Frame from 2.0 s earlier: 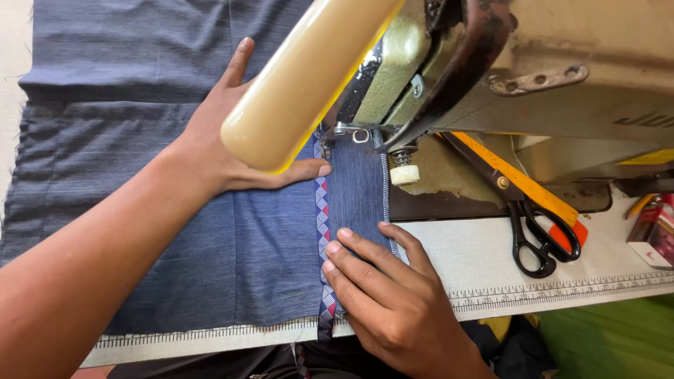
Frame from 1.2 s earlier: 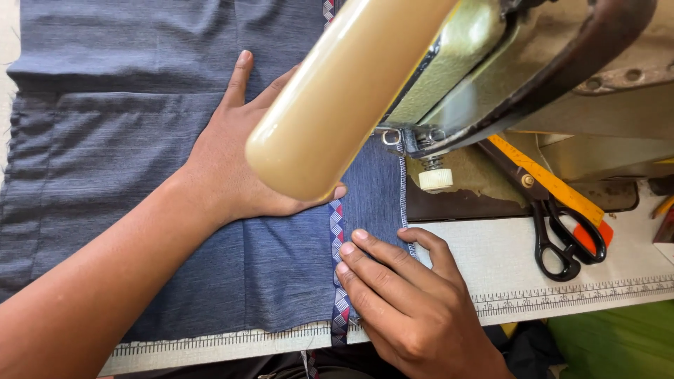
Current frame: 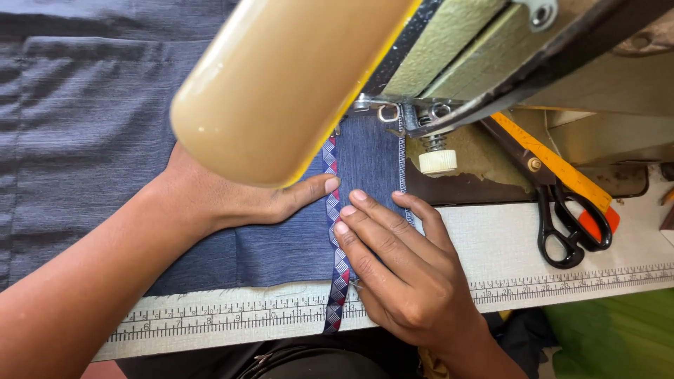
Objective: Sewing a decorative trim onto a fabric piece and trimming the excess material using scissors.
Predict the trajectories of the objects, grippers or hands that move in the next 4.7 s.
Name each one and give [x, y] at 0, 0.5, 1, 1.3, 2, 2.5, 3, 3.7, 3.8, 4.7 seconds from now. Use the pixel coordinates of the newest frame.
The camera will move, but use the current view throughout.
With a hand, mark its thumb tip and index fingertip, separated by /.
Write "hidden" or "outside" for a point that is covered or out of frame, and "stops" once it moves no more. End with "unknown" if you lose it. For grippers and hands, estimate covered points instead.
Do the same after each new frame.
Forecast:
blue fabric piece: [147, 132] [156, 112] [146, 90] [150, 98] [161, 126] [154, 124] [155, 117] [153, 104] [155, 96] [152, 94]
patterned trim ribbon: [333, 200] [332, 197] [328, 182] [328, 200] [329, 214] [329, 205] [330, 204] [331, 194] [331, 184] [329, 194]
left hand: [332, 182]/[325, 107] [330, 183]/[332, 113] [329, 157]/[339, 73] [328, 175]/[337, 89] [328, 191]/[318, 142] [330, 179]/[341, 90] [334, 181]/[329, 93] [332, 168]/[334, 88] [329, 164]/[328, 96] [331, 166]/[336, 112]
right hand: [361, 259]/[337, 232] [349, 252]/[333, 231] [344, 242]/[331, 210] [338, 277]/[333, 222] [332, 298]/[335, 240] [329, 292]/[335, 245] [332, 295]/[331, 245] [331, 275]/[333, 231] [330, 270]/[331, 224] [331, 269]/[332, 209]

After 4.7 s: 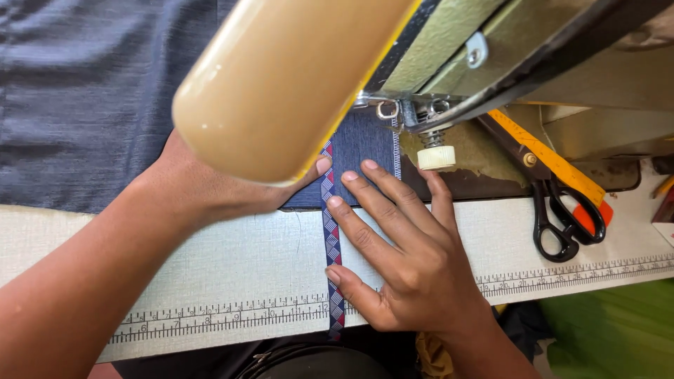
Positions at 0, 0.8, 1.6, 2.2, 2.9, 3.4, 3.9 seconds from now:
blue fabric piece: [147, 89] [154, 85] [140, 47] [152, 72] [143, 59] [149, 35] [152, 8]
patterned trim ribbon: [327, 189] [328, 201] [328, 186] [325, 215] [326, 215] [328, 186] [330, 172]
left hand: [328, 161]/[333, 107] [327, 172]/[339, 122] [328, 143]/[333, 67] [320, 176]/[334, 102] [327, 189]/[339, 86] [327, 179]/[332, 84] [325, 159]/[335, 70]
right hand: [330, 264]/[331, 204] [328, 269]/[330, 202] [328, 250]/[331, 171] [343, 226]/[344, 184] [334, 227]/[345, 186] [338, 231]/[335, 161] [336, 229]/[336, 144]

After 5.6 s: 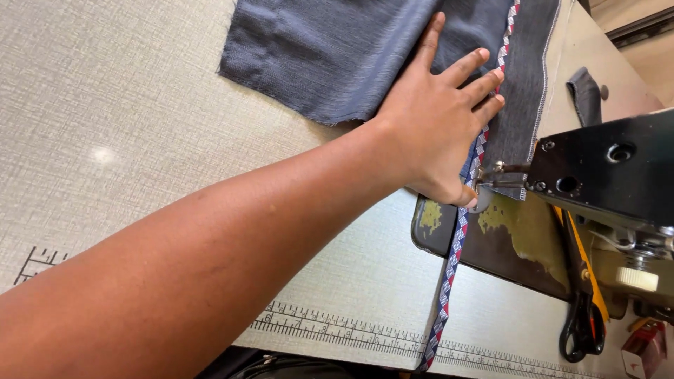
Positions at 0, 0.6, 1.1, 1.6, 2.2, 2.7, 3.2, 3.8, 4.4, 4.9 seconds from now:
blue fabric piece: [384, 53] [370, 66] [402, 68] [375, 260] [343, 237] [550, 339] [587, 333] [589, 344] [576, 325] [573, 318]
patterned trim ribbon: [477, 158] [476, 168] [474, 184] [426, 184] [292, 289] [464, 305] [481, 301] [478, 290] [472, 281] [469, 280]
left hand: [482, 207]/[508, 96] [489, 203]/[502, 98] [354, 138]/[353, 13] outside/[429, 352] [417, 295]/[451, 227] [460, 351]/[479, 301] [460, 323]/[477, 280] [475, 277]/[483, 231] [484, 236]/[506, 180] [475, 231]/[496, 171]

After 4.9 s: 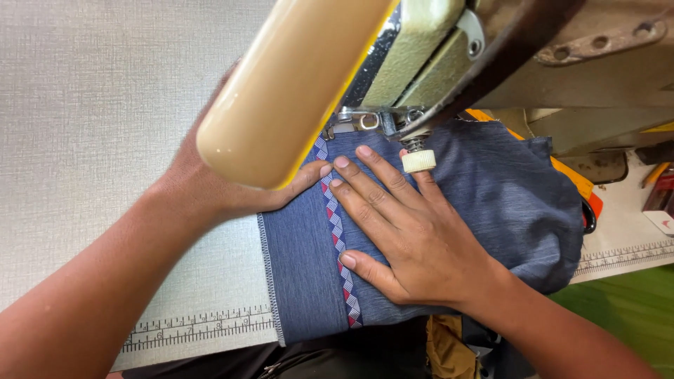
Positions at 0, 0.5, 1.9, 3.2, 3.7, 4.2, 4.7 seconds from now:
blue fabric piece: [453, 205] [454, 201] [409, 231] [430, 236] [429, 243] [418, 243] [406, 232]
patterned trim ribbon: [334, 216] [333, 216] [334, 219] [324, 194] [333, 232] [334, 221] [331, 212]
left hand: [327, 168]/[314, 104] [320, 163]/[316, 100] [325, 165]/[319, 104] [340, 360]/[321, 274] [337, 240]/[325, 189] [338, 229]/[321, 175] [332, 219]/[318, 160]
right hand: [342, 255]/[333, 184] [340, 256]/[333, 183] [611, 206]/[637, 165] [362, 326]/[351, 319] [375, 362]/[349, 337] [369, 344]/[351, 330] [365, 330]/[349, 316]

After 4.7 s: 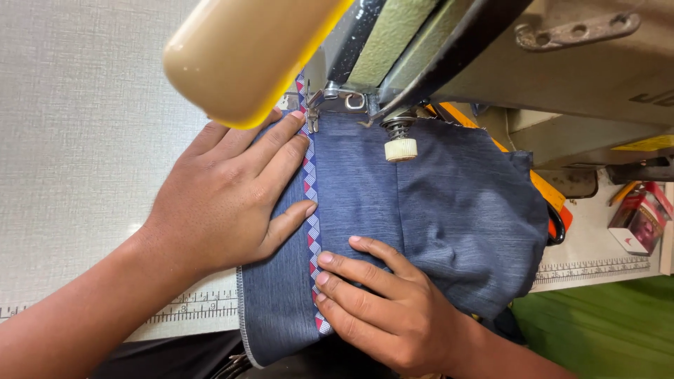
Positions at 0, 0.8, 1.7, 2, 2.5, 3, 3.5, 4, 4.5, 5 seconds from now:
blue fabric piece: [384, 221] [390, 200] [377, 182] [373, 172] [377, 201] [379, 209] [386, 205] [379, 200] [374, 189] [355, 170]
patterned trim ribbon: [311, 195] [310, 193] [309, 188] [307, 183] [313, 193] [311, 201] [314, 189] [312, 179] [310, 169] [309, 183]
left hand: [312, 204]/[302, 141] [308, 168]/[310, 91] [311, 166]/[307, 85] [308, 151]/[297, 60] [327, 301]/[312, 206] [307, 231]/[290, 178] [318, 212]/[297, 133] [316, 201]/[315, 92] [312, 180]/[298, 115] [299, 157]/[308, 32]
right hand: [335, 316]/[319, 302] [338, 320]/[313, 274] [336, 301]/[312, 246] [334, 286]/[307, 229] [340, 370]/[341, 280] outside/[321, 320] [372, 374]/[324, 320] [351, 322]/[321, 313] [378, 356]/[317, 286] [359, 341]/[316, 249]

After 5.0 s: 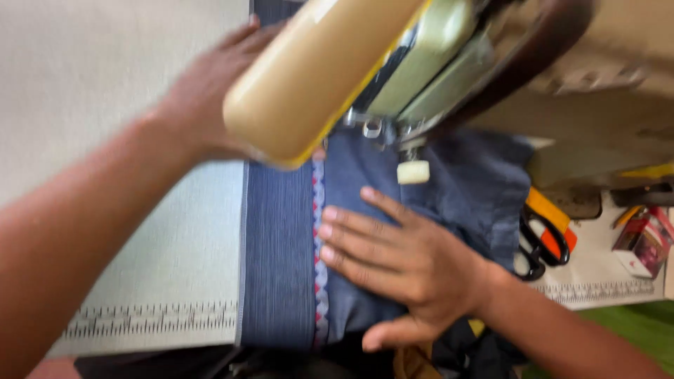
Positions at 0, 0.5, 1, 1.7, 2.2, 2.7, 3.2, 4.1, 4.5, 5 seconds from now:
blue fabric piece: [363, 184] [376, 203] [379, 216] [381, 215] [371, 197] [353, 193] [365, 215] [368, 214] [360, 198] [355, 211]
patterned trim ribbon: [318, 195] [322, 204] [324, 206] [322, 199] [320, 196] [317, 210] [322, 222] [324, 203] [324, 203] [324, 217]
left hand: [308, 169]/[322, 50] [338, 315]/[314, 201] [329, 224]/[312, 125] [323, 214]/[323, 102] [315, 188]/[310, 109] unknown
right hand: [364, 354]/[324, 261] outside/[344, 298] outside/[333, 335] outside/[330, 327] [383, 376]/[326, 297] [368, 362]/[323, 262] outside/[334, 327] outside/[332, 318] [377, 376]/[332, 287] outside/[346, 306]

